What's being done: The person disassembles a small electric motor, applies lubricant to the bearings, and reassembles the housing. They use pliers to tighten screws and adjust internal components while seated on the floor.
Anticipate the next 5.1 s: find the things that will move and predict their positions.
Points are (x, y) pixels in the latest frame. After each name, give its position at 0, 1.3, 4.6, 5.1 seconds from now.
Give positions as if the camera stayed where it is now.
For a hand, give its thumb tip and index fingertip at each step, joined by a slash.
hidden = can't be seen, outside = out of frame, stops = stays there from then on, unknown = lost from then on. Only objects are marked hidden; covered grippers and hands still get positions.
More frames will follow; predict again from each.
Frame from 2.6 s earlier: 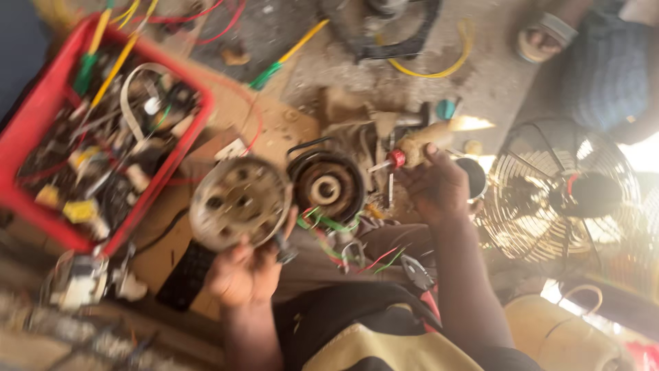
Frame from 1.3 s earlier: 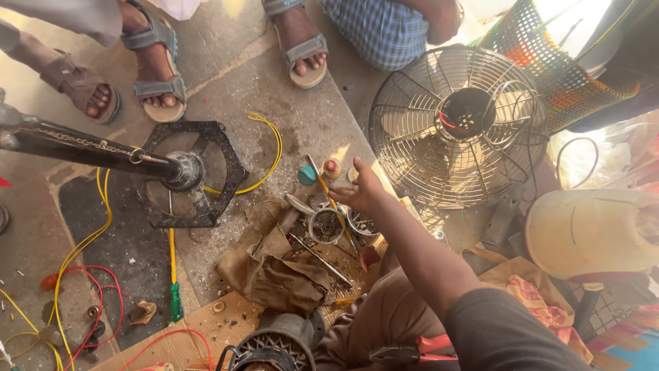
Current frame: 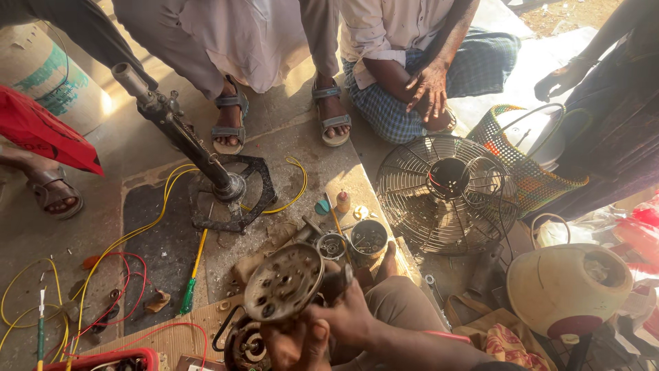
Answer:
round motor end cover with gearbox: (285, 281) (361, 249) (297, 281) (339, 255)
left hand: (321, 311)/(286, 275) outside/(259, 365) (227, 343)/(224, 330) (248, 362)/(244, 349)
right hand: (300, 312)/(298, 271) (380, 268)/(357, 242) (316, 297)/(300, 262) (358, 268)/(350, 252)

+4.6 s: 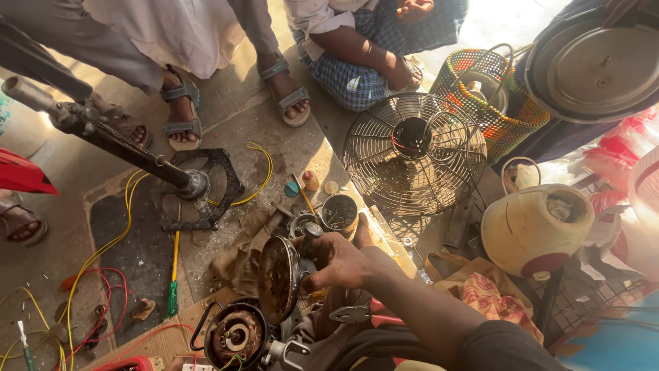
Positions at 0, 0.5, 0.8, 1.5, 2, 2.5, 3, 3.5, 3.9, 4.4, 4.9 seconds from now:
round motor end cover with gearbox: (282, 276) (324, 239) (327, 227) (314, 223) (329, 225) (331, 230) (328, 234) (324, 234) (308, 253) (302, 256) (277, 259)
left hand: (226, 347)/(220, 336) (242, 368)/(234, 358) (272, 317)/(260, 309) (245, 317)/(241, 309) (292, 304)/(289, 294) (293, 306)/(297, 295) (296, 303)/(301, 292) (298, 300)/(300, 289) (301, 299)/(303, 291) (300, 298)/(284, 279) (282, 308)/(268, 281)
right hand: (304, 288)/(283, 255) (345, 249)/(335, 234) (348, 239)/(330, 215) (336, 239)/(313, 198) (339, 240)/(317, 204) (345, 243)/(321, 200) (344, 247)/(321, 207) (339, 245)/(318, 208) (332, 250)/(307, 212) (323, 261)/(296, 227) (305, 258)/(280, 228)

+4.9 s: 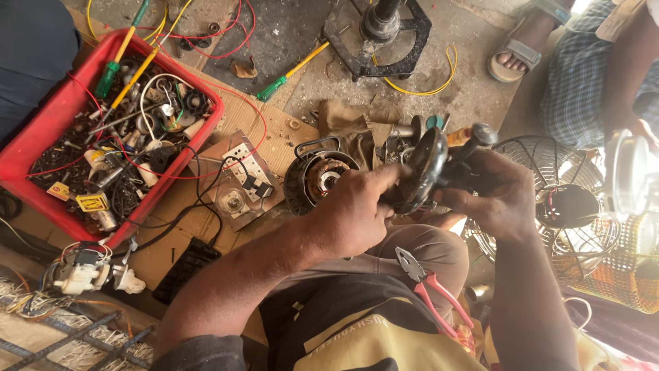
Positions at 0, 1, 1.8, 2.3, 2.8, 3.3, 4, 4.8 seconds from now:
round motor end cover with gearbox: (426, 171) (409, 148) (403, 141) (379, 142) (376, 173) (405, 155) (439, 132) (412, 148)
left hand: (388, 206)/(409, 179) (390, 184)/(412, 159) (385, 169)/(397, 156) (377, 147)/(385, 136) (392, 149)/(394, 135) (467, 158)/(478, 143) (589, 144)/(599, 139) (514, 157)/(507, 148)
right hand: (442, 196)/(449, 152) (425, 162)/(442, 146) (416, 148)/(437, 148) (388, 135)/(408, 133) (380, 165)/(389, 151) (437, 152)/(439, 142) (481, 141)/(482, 127) (476, 136)/(475, 115)

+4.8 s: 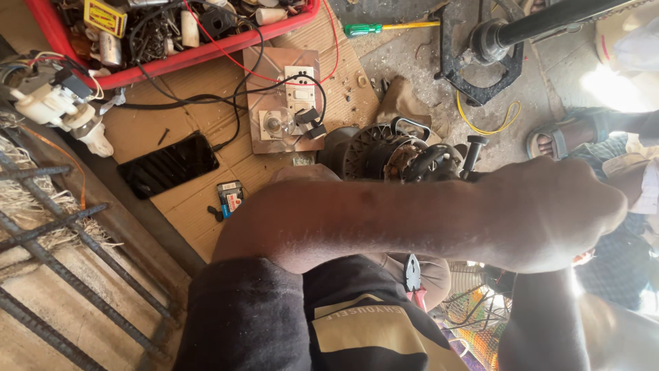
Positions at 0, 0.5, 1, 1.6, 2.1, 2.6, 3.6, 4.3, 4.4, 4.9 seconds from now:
round motor end cover with gearbox: (437, 166) (432, 163) (428, 162) (413, 168) (411, 171) (406, 168) (408, 171) (409, 174) stops
black fan motor body with handle and wires: (402, 160) (402, 160) (402, 160) (387, 173) (382, 176) (380, 176) (382, 179) stops
left hand: (585, 243)/(578, 230) (583, 256)/(575, 228) (576, 240)/(577, 208) (402, 159)/(392, 144) (406, 167)/(383, 154) (403, 166)/(393, 155) (424, 171)/(401, 152) (420, 154)/(397, 157) (419, 149)/(396, 158) (418, 140)/(415, 164)
right hand: (497, 189)/(507, 172) (490, 188)/(500, 169) (481, 190)/(491, 168) (437, 195)/(447, 172) (431, 198)/(442, 174) (424, 197)/(430, 171) (414, 188)/(434, 171) (417, 184)/(434, 170) (418, 183)/(435, 167) (424, 186)/(437, 169)

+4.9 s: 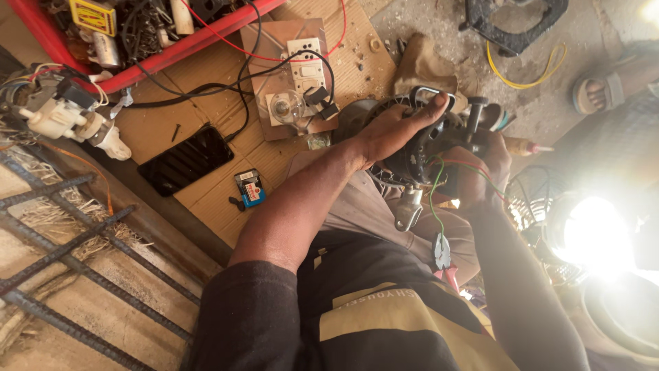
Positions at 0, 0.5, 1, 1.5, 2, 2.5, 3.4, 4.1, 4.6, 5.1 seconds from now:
round motor end cover with gearbox: (432, 147) (430, 128) (433, 191) (458, 220) (412, 178) (384, 134) (383, 164) (408, 131) (442, 90) (429, 92)
black fan motor body with handle and wires: (404, 155) (393, 139) (404, 156) (419, 174) (374, 137) (375, 139) (367, 135) (366, 132) (382, 113) (367, 115)
red-handled pliers: (445, 270) (445, 270) (445, 270) (445, 270) (445, 270) (407, 252) (538, 278) (597, 250) (551, 232) (574, 252)
left hand: (441, 104)/(440, 130) (431, 138)/(428, 124) (430, 232)/(443, 137) (461, 274)/(527, 145) (398, 165)/(416, 119) (358, 106)/(389, 120) (368, 135)/(385, 130) (377, 109)/(398, 114) (422, 80)/(427, 71) (403, 83)/(413, 76)
right hand: (451, 154)/(465, 133) (430, 146)/(449, 130) (508, 171)/(447, 144) (554, 220)/(480, 154) (447, 224)/(452, 217) (396, 269)/(405, 249) (455, 247)/(439, 226) (492, 223)/(479, 218) (472, 218)/(439, 197) (467, 262)/(462, 237)

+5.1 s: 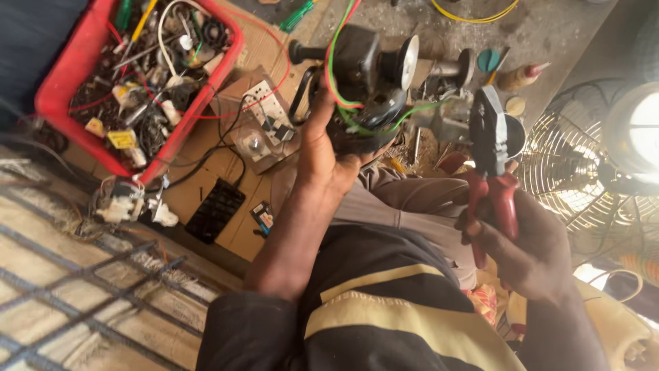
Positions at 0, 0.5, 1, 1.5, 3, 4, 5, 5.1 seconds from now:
round motor end cover with gearbox: (362, 82) (340, 116) (346, 128) (356, 112) (364, 98) (363, 90) stops
black fan motor body with handle and wires: (358, 122) (344, 151) (349, 162) (358, 147) (363, 134) (363, 128) stops
red-handled pliers: (491, 177) (488, 222) (476, 236) (426, 163) (396, 165) (466, 157) (377, 177) (399, 178)
left hand: (324, 90)/(350, 76) (305, 118)/(329, 102) (310, 129)/(323, 117) (321, 114)/(348, 105) (339, 95)/(362, 94) (323, 96)/(356, 90) (331, 88)/(356, 83) (333, 91)/(355, 86)
right hand: (480, 227)/(475, 203) (474, 283)/(473, 243) (470, 292)/(469, 257) (460, 195)/(428, 185) (435, 169)/(424, 157) (506, 164)/(459, 149) (421, 168)/(401, 185) (437, 170)/(408, 179)

